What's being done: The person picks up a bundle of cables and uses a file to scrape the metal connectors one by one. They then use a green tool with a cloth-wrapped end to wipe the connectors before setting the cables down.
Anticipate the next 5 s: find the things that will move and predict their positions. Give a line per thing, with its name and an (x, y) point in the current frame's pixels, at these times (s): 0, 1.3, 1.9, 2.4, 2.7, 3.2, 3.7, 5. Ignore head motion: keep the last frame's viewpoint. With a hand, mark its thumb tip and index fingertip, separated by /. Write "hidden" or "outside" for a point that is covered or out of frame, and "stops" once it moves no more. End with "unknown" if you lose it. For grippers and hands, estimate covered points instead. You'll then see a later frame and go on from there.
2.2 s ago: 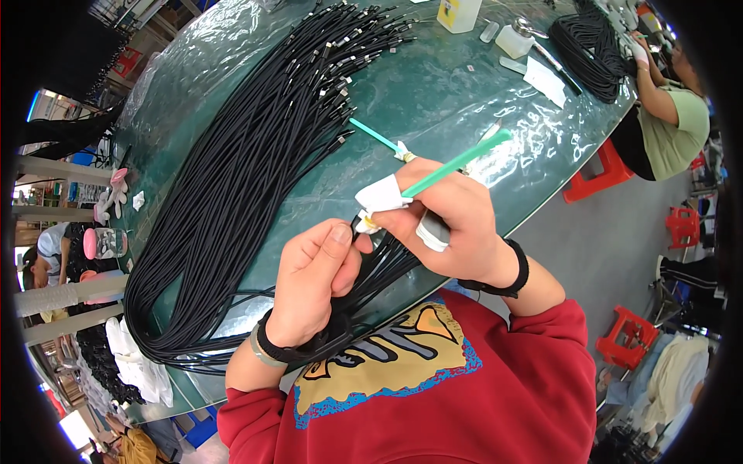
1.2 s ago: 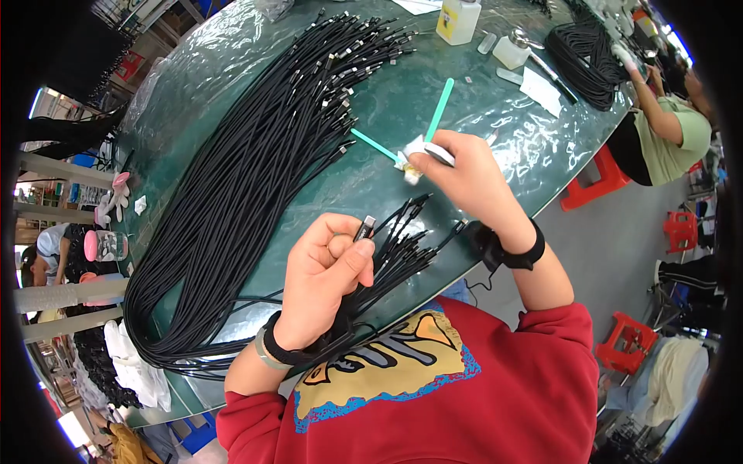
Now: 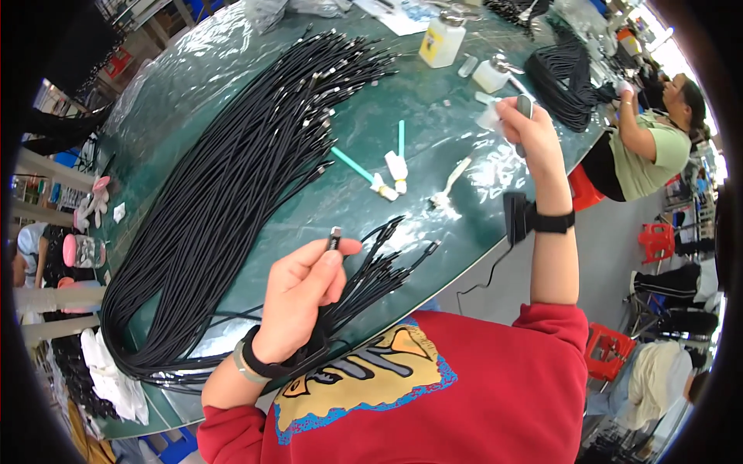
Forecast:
grey and white file: (524, 116) (386, 236) (385, 249) (453, 147) (408, 222) (368, 256) (370, 257) (389, 251)
small white cloth: (492, 118) (346, 259) (348, 272) (415, 149) stops
single black cable: (333, 242) (341, 269) (347, 288) (351, 267) (350, 266) (341, 271) (350, 279) (343, 261)
left hand: (335, 253)/(358, 252) (347, 279)/(362, 281) (354, 295)/(369, 296) (349, 279)/(370, 277) (347, 277)/(365, 270) (341, 282)/(356, 276) (348, 289)/(364, 287) (327, 259)/(337, 255)
right hand: (500, 107)/(500, 113) (343, 251)/(349, 254) (342, 264)/(337, 261) (440, 155)/(448, 138) (400, 220)/(392, 210) (353, 260)/(338, 245) (357, 256)/(343, 242) (377, 229)/(361, 219)

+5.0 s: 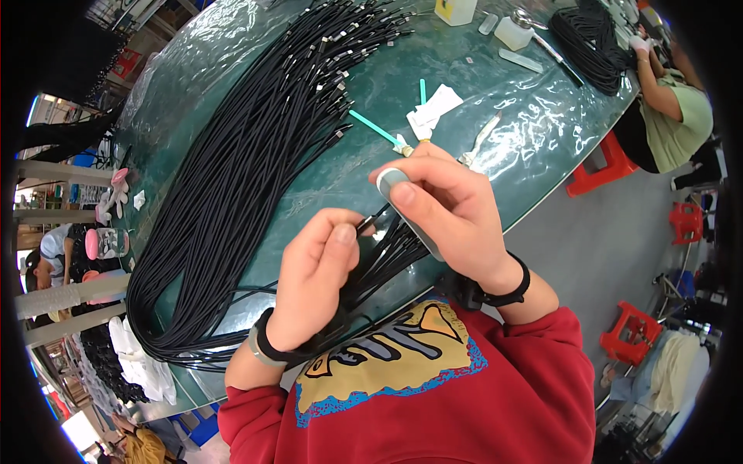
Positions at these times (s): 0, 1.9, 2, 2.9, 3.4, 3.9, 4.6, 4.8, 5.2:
grey and white file: (411, 215) (364, 199) (360, 200) (356, 197) (407, 224) (351, 199) (356, 183) (377, 169) (380, 155)
single black cable: (362, 227) (368, 242) (366, 245) (378, 248) (358, 239) (378, 255) (382, 246) (370, 234) (386, 243)
left hand: (344, 226)/(357, 221) (359, 240)/(380, 254) (359, 239)/(380, 254) (375, 247)/(395, 253) (345, 240)/(380, 254) (377, 256)/(396, 258) (383, 255)/(390, 242) (371, 250)/(382, 239) (380, 253)/(391, 244)
right hand: (397, 191)/(380, 180) (353, 191)/(342, 172) (348, 199)/(336, 177) (347, 203)/(336, 188) (397, 215)/(380, 194) (348, 205)/(328, 178) (353, 187)/(344, 167) (372, 182)/(362, 162) (379, 162)/(370, 148)

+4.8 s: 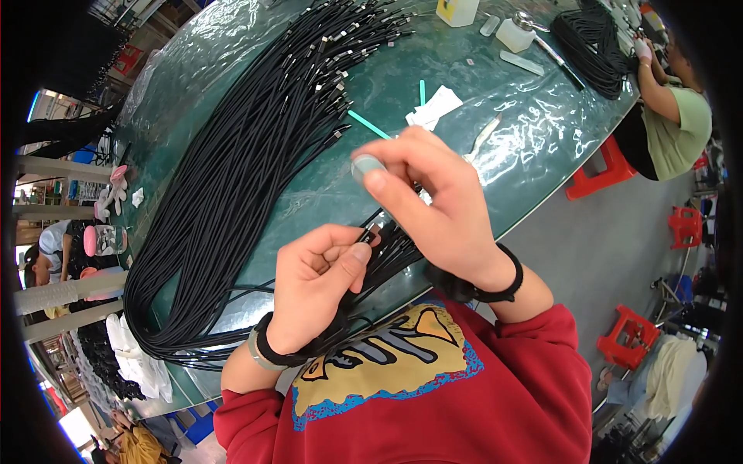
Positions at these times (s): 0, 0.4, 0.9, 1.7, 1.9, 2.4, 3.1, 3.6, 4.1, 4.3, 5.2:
grey and white file: (375, 172) (377, 157) (426, 192) (379, 283) (383, 279) (407, 266) (308, 205) (301, 203) (478, 133) hidden hidden
single black cable: (367, 237) (383, 246) (361, 242) hidden hidden hidden hidden hidden hidden hidden hidden
thin bundle of black cables: (366, 287) (366, 287) (366, 287) (301, 313) (309, 308) (322, 305) (341, 298) stops
handful of black cables: hidden hidden hidden hidden hidden (268, 185) (215, 231) (267, 279) (300, 245) (324, 240) (324, 212)
left hand: (369, 253)/(379, 242) (377, 256)/(388, 248) (339, 319)/(341, 249) (280, 343)/(263, 298) (273, 330)/(260, 296) (264, 203)/(263, 198) (233, 241)/(243, 260) (302, 289)/(307, 288) (327, 239)/(347, 252) (344, 251)/(357, 261) (357, 224)/(370, 231)
right hand: (369, 185)/(360, 164) (378, 164)/(369, 150) (410, 216)/(404, 174) (391, 283)/(367, 275) (392, 280)/(366, 272) (400, 280)/(381, 260) (268, 262)/(267, 221) (233, 263)/(234, 209) (453, 123)/(478, 104) (407, 76)/(395, 69) (360, 82)/(367, 83)

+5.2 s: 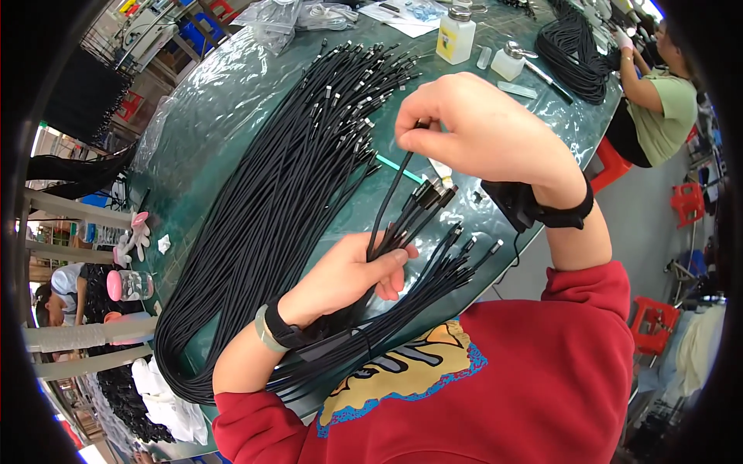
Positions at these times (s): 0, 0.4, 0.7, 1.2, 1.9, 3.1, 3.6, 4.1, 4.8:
handful of black cables: (381, 247) (381, 252) (399, 245) (387, 241) (365, 271) (339, 236) (342, 245) (353, 254) (357, 264)
left hand: (405, 255)/(414, 260) (402, 256)/(410, 264) (415, 250)/(420, 259) (413, 246)/(420, 253) (405, 237)/(416, 251) (375, 229)/(396, 232) (385, 237)/(391, 246) (379, 274)/(396, 273) (384, 287)/(399, 283)
right hand: (407, 135)/(410, 135) (411, 167)/(410, 165) (411, 166)/(417, 166) (421, 195)/(419, 189) (344, 206)/(322, 190) (365, 207)/(359, 200) (303, 214)/(307, 218) (303, 215)/(333, 235) (303, 222)/(332, 246)

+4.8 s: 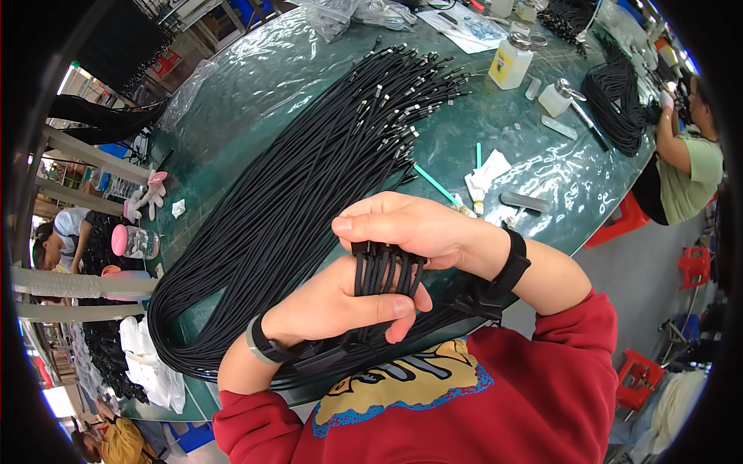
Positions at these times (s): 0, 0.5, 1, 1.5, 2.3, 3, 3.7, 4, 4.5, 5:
handful of black cables: (385, 275) (400, 284) (344, 243) (327, 239) (326, 246) (326, 240) (338, 254) (333, 250) stops
left hand: (409, 303)/(422, 301) (426, 300)/(434, 308) (352, 211)/(377, 210) (344, 221)/(350, 208) (363, 236)/(356, 217) (344, 222)/(360, 208) (337, 212)/(354, 201) (354, 236)/(360, 225) (364, 245)/(359, 225) (368, 240)/(359, 219)
right hand: (340, 224)/(363, 252) (358, 248)/(381, 267) (379, 231)/(386, 234) (368, 255)/(377, 252) (370, 265)/(382, 263) (368, 235)/(375, 234) (369, 241)/(371, 245) (371, 253)/(374, 257) (372, 261)/(371, 263) (369, 265)/(382, 259)

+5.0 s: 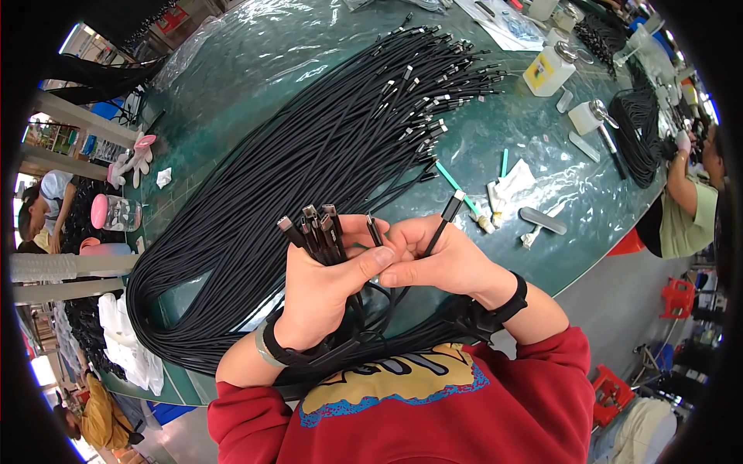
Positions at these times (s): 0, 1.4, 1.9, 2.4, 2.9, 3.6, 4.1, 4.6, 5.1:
handful of black cables: (338, 260) (334, 249) (333, 253) (337, 254) (351, 255) (331, 255) (332, 255) (358, 253) (334, 252)
left hand: (386, 253)/(377, 223) (363, 229)/(368, 199) (380, 241)/(373, 210) (376, 238)/(380, 213) (370, 221)/(395, 200) (380, 240)/(376, 216) (378, 242)/(376, 214) (380, 224)/(405, 209) (370, 228)/(372, 204)
right hand: (383, 279)/(397, 273) (384, 243)/(378, 247) (379, 270)/(377, 266) (378, 271)/(399, 263) (378, 256)/(387, 256) (378, 269)/(383, 268) (374, 273)/(397, 266) (372, 261)/(371, 260) (376, 253)/(378, 250)

